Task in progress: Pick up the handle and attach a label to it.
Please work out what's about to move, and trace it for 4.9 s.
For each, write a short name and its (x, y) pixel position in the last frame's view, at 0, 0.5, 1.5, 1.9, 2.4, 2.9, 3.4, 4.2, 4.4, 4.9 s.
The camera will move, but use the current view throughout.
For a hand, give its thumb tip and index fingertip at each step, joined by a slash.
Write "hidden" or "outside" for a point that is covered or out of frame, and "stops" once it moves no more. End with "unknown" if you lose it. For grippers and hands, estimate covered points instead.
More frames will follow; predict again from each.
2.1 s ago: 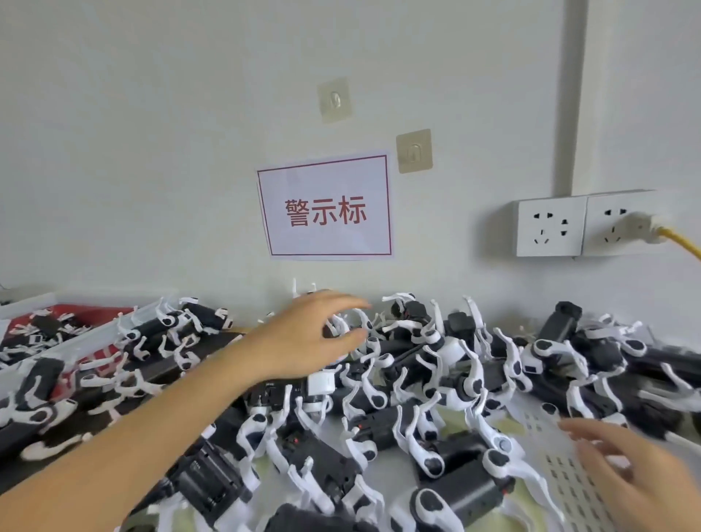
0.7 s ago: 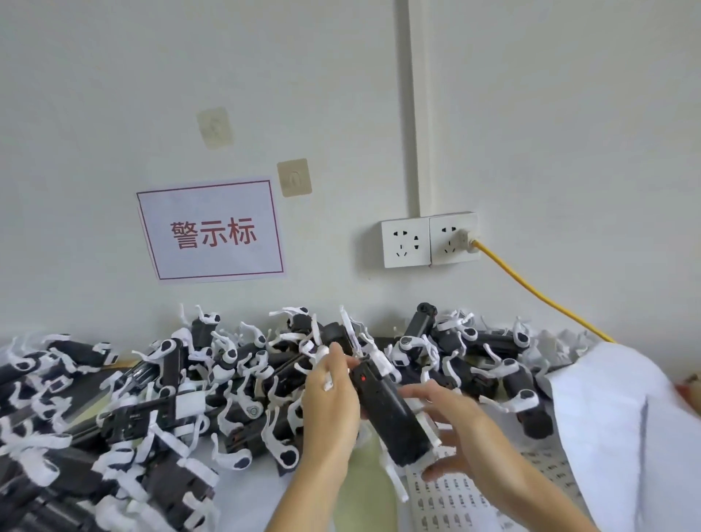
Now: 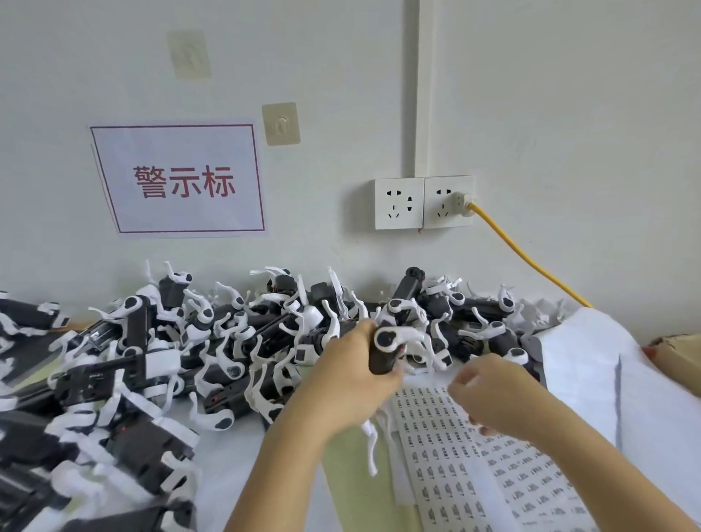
black handle with white legs: (383, 353) (365, 393) (399, 389) stops
sheet of printed labels: (440, 461) (448, 461) (412, 329) (381, 313) (411, 332) (416, 314) (407, 308) (411, 311) (413, 313) (457, 335)
small white label: hidden hidden hidden hidden hidden hidden hidden hidden (418, 328) (389, 307)
left hand: (402, 367)/(399, 345) (389, 442)/(351, 381) (388, 305)/(381, 301) (355, 290)/(350, 292) (366, 291)/(343, 292) (432, 327)/(433, 326) (422, 330)/(426, 340) (413, 328)/(427, 331) (412, 325)/(423, 330) (376, 310)/(387, 311)
right hand: (452, 383)/(455, 396) (429, 464)/(464, 416) (436, 330)/(427, 347) (424, 359)/(412, 367) (435, 338)/(427, 341) (438, 329)/(433, 345) (429, 335)/(418, 352) (431, 331)/(423, 349) (435, 330)/(425, 345) (509, 332)/(499, 309)

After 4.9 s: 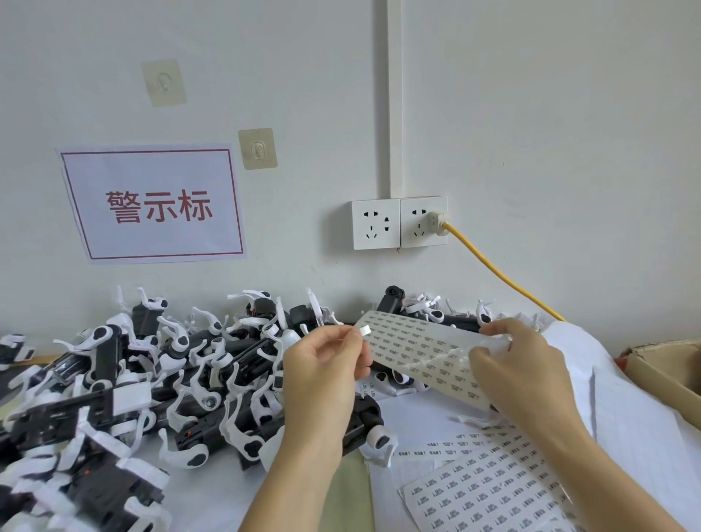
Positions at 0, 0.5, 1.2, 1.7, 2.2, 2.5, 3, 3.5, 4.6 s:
black handle with white legs: (356, 424) (356, 424) (356, 424) (356, 424) (356, 424) (345, 433) (352, 374) (366, 364) (365, 364)
sheet of printed labels: (433, 356) (421, 408) stops
small white label: (365, 330) (369, 335) (399, 340) (397, 339) (418, 341) (416, 344) (405, 349) (396, 360) (390, 362)
left hand: (352, 334)/(364, 334) (363, 333)/(372, 338) (392, 330)/(403, 335) (388, 338)/(398, 340) (373, 341)/(383, 349) (360, 405)/(358, 376) (373, 391)/(367, 361) (393, 379)/(385, 322) (397, 368)/(388, 324)
right hand: (484, 351)/(474, 327) (384, 363)/(351, 359) (408, 348)/(400, 356) (411, 338)/(398, 339) (424, 332)/(415, 348) (421, 339)/(415, 353) (407, 346)/(408, 369) (398, 354)/(402, 373) (395, 362)/(400, 381)

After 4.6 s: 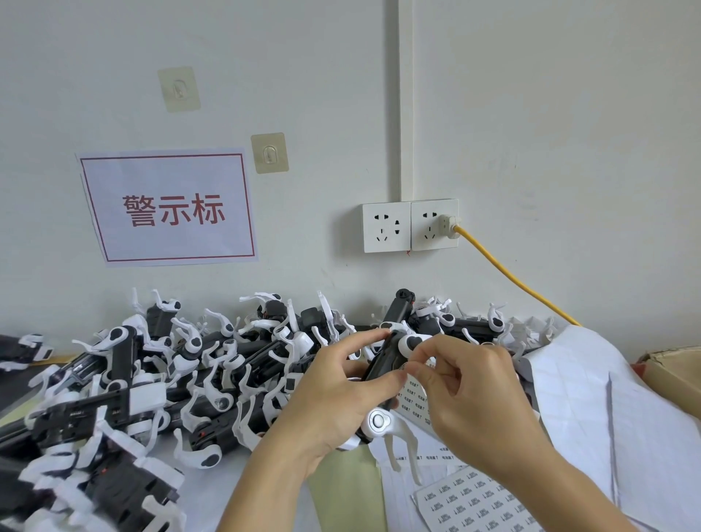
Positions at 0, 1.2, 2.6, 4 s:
black handle with white legs: (383, 367) (382, 359) (376, 356) (395, 331)
small white label: (403, 365) (410, 352) hidden (409, 344)
left hand: (410, 372)/(401, 327) (399, 363)/(396, 319) (402, 345)/(384, 309) (341, 319)/(357, 318)
right hand: (408, 366)/(414, 385) (412, 356)/(413, 366) (480, 334)/(442, 319) (438, 342)/(438, 288)

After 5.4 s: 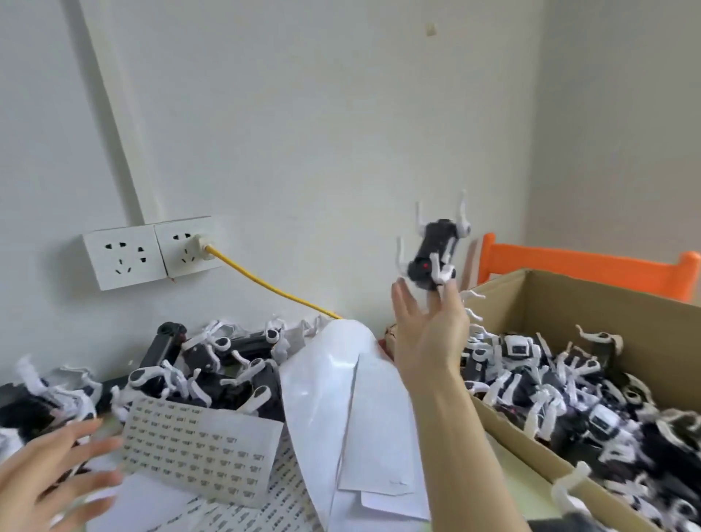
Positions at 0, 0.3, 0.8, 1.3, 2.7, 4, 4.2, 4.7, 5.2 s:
black handle with white legs: (435, 252) (650, 366) hidden hidden hidden hidden hidden hidden hidden
sheet of printed labels: (199, 450) (199, 450) (199, 450) (199, 450) (199, 450) (207, 452) (202, 459) (146, 442) (124, 437)
black handle with white legs: hidden hidden (20, 457) (15, 459) (24, 409) (6, 528) (9, 524) outside outside
left hand: (100, 461)/(100, 428) (113, 448)/(140, 440) (32, 427)/(18, 383) (23, 451)/outside (36, 454)/(59, 488) (107, 484)/(109, 424) (113, 467)/(120, 418) (150, 430)/(138, 397) (113, 419)/(108, 403)
right hand: (426, 277)/(420, 271) (350, 313)/(344, 288) (184, 414)/(165, 398) (177, 424)/(158, 406) (152, 391)/(183, 346) (219, 426)/(222, 394) (199, 443)/(213, 421) (135, 387)/(122, 404) (139, 413)/(132, 433)

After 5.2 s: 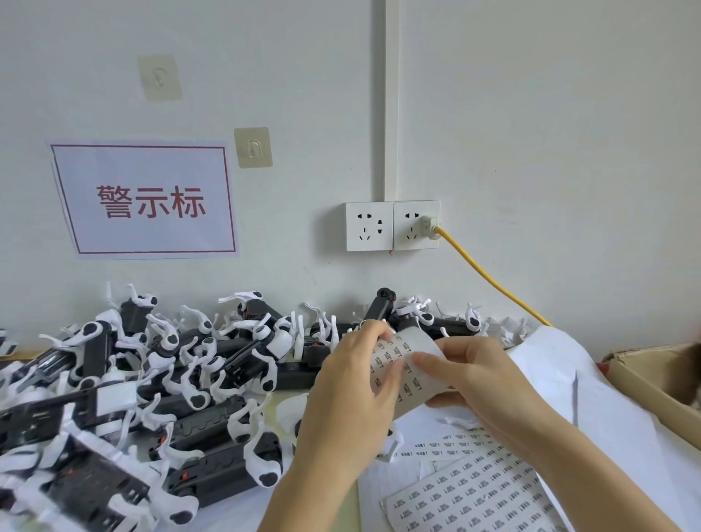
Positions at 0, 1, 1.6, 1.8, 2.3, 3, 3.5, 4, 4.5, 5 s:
sheet of printed labels: (405, 370) (410, 381) (424, 368) (422, 360) (470, 395) (442, 334) stops
black handle with white legs: (299, 417) (299, 417) (299, 417) (299, 417) (299, 417) (299, 417) (299, 417) (355, 395) (360, 361) (363, 361)
small white label: hidden hidden hidden (393, 344) (354, 329) (354, 333) (394, 332) (397, 352) (396, 360) (389, 365)
left hand: (404, 352)/(401, 338) (393, 356)/(403, 363) (403, 358)/(413, 358) (385, 346)/(400, 348) (343, 332)/(353, 334) (347, 339)/(361, 342) (346, 354)/(366, 335) (358, 406)/(353, 378) (382, 374)/(386, 355) (386, 371)/(399, 340)
right hand: (412, 354)/(405, 369) (402, 360)/(409, 386) (410, 359)/(414, 383) (423, 356)/(420, 363) (502, 338)/(496, 328) (374, 382)/(335, 338) (398, 346)/(389, 342) (398, 351)/(399, 367) (399, 359)/(401, 375) (394, 361)/(396, 375)

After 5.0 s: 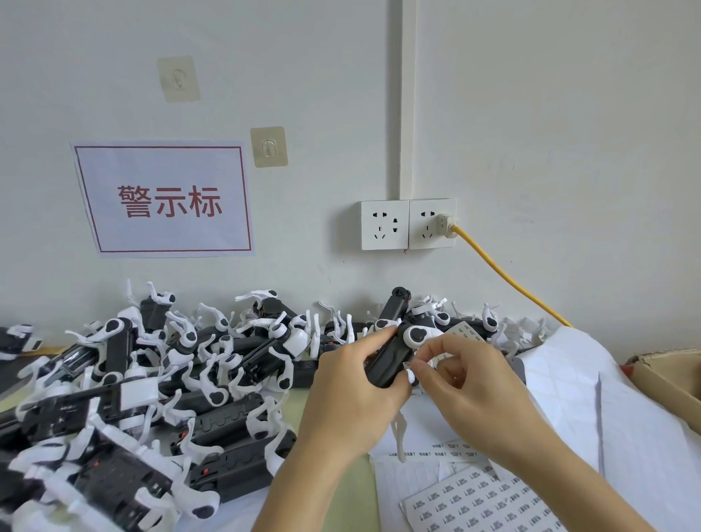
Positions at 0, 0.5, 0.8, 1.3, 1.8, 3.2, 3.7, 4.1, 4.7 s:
black handle with white legs: (390, 360) (385, 361) (387, 361) (387, 359) (391, 356) (381, 343) (383, 333) stops
small white label: (409, 364) (405, 362) (405, 360) (405, 359) hidden hidden (385, 333) stops
left hand: (405, 371)/(418, 340) (410, 369)/(410, 343) (411, 367)/(420, 358) (408, 362)/(414, 341) (414, 357)/(418, 336) (398, 348)/(412, 328) (361, 342)/(400, 309) (355, 344)/(378, 302) (369, 341)/(396, 303)
right hand: (413, 361)/(416, 375) (409, 361)/(416, 376) (410, 363)/(416, 377) (405, 361)/(412, 375) (409, 356)/(408, 363) (436, 375)/(389, 341) (418, 394)/(365, 356) (420, 388)/(364, 339) (422, 382)/(369, 337)

